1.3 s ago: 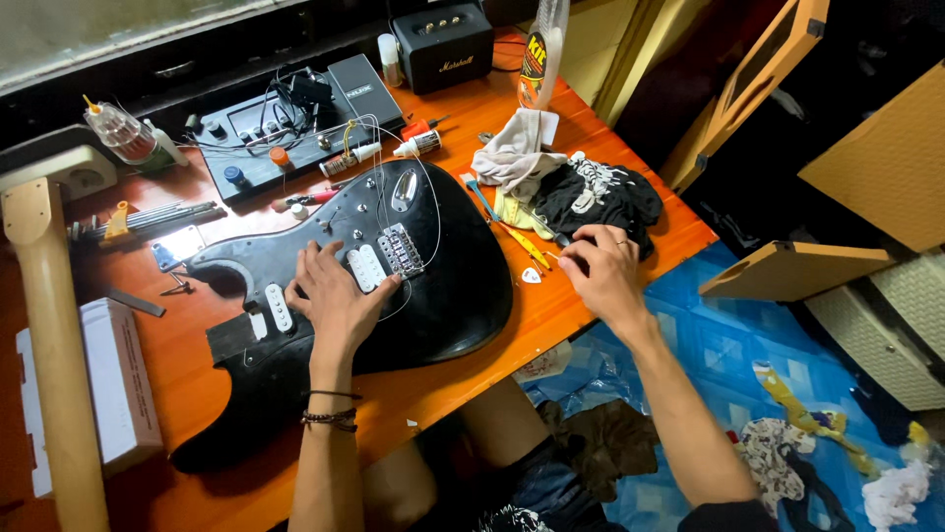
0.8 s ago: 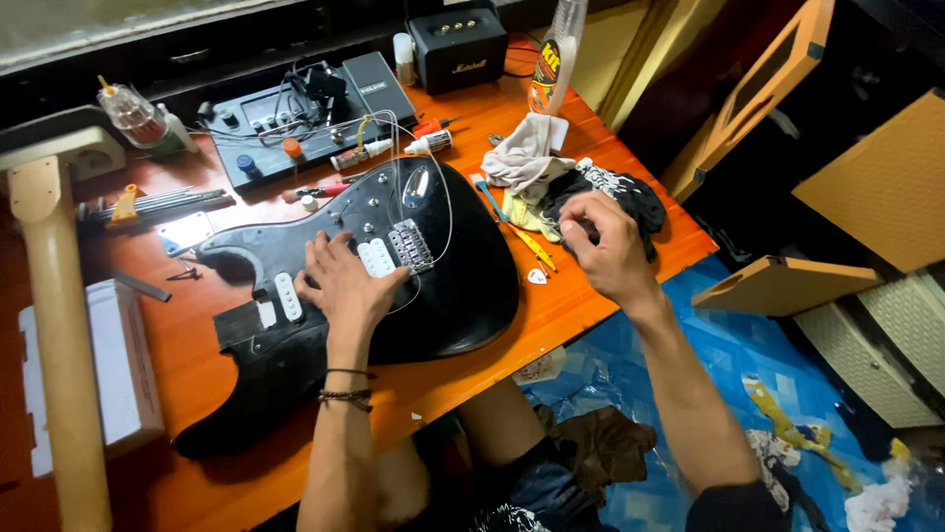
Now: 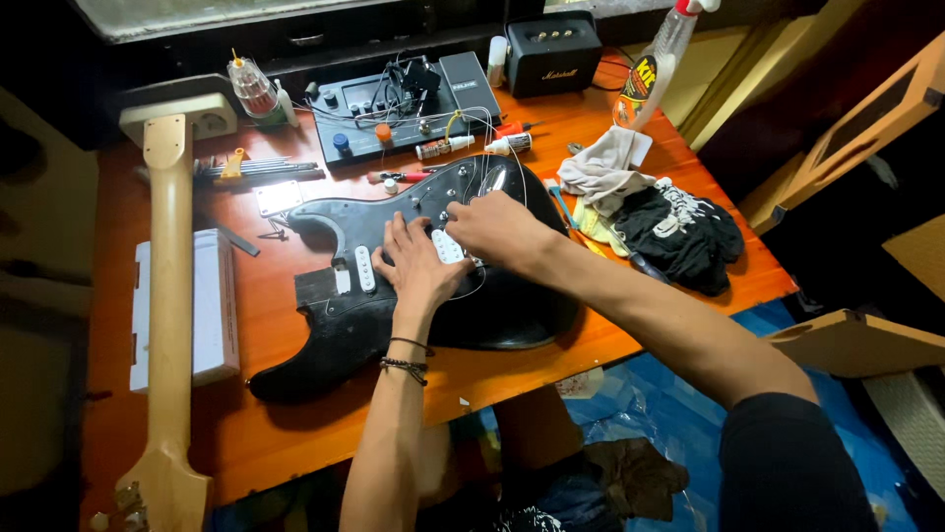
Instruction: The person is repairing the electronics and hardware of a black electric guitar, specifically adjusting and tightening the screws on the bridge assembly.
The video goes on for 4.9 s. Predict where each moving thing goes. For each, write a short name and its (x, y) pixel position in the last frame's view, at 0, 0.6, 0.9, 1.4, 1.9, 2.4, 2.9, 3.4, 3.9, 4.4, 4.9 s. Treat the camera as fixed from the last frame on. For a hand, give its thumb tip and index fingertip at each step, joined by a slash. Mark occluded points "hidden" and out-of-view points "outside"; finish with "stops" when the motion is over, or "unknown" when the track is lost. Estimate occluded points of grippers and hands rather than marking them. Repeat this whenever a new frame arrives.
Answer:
black-handled screwdriver: (647, 266) (647, 266) (647, 266) (647, 266) (647, 266) (647, 266) (647, 266) (647, 266) (647, 266) (643, 270) (577, 208)
left hand: (476, 264)/(427, 224) (474, 262)/(427, 223) (473, 261)/(427, 224) (473, 261)/(426, 224) (471, 261)/(426, 225) (470, 263)/(427, 225) (473, 266)/(425, 225) (462, 260)/(457, 244) (475, 261)/(474, 241) (471, 249)/(469, 243) (470, 248)/(465, 246)
right hand: (471, 242)/(464, 232) (464, 243)/(468, 229) (461, 242)/(465, 231) (467, 251)/(471, 231) (467, 251)/(475, 234) (468, 252)/(477, 235) (467, 244)/(482, 238) (630, 252)/(632, 241) (626, 286)/(630, 277) (638, 284)/(653, 273) (584, 219)/(588, 185)

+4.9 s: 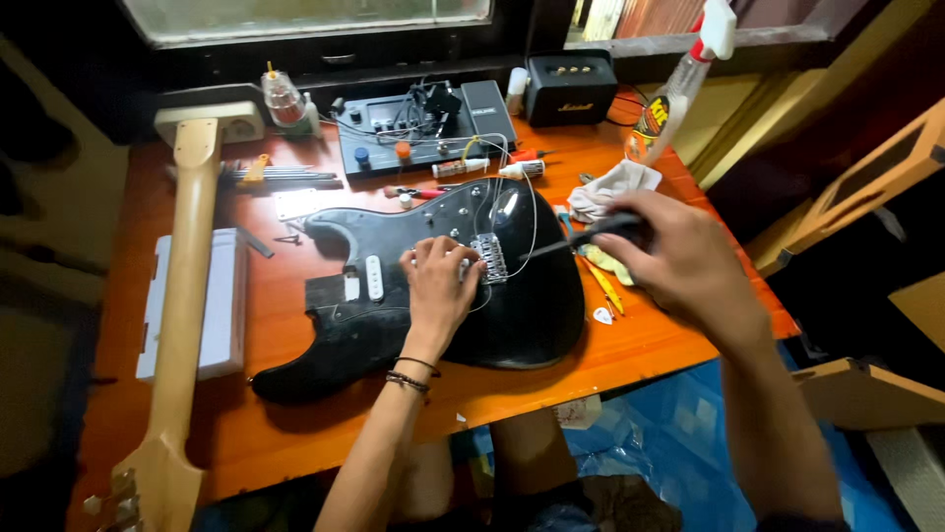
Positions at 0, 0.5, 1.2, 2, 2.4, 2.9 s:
black-handled screwdriver: (591, 233) (490, 222) (486, 219) (485, 225) (479, 232) (478, 232)
right hand: (597, 244)/(602, 212) (501, 226)/(479, 199) (499, 220)/(481, 198) (485, 211)/(489, 189) (469, 221)/(488, 191) (459, 197)/(491, 199)

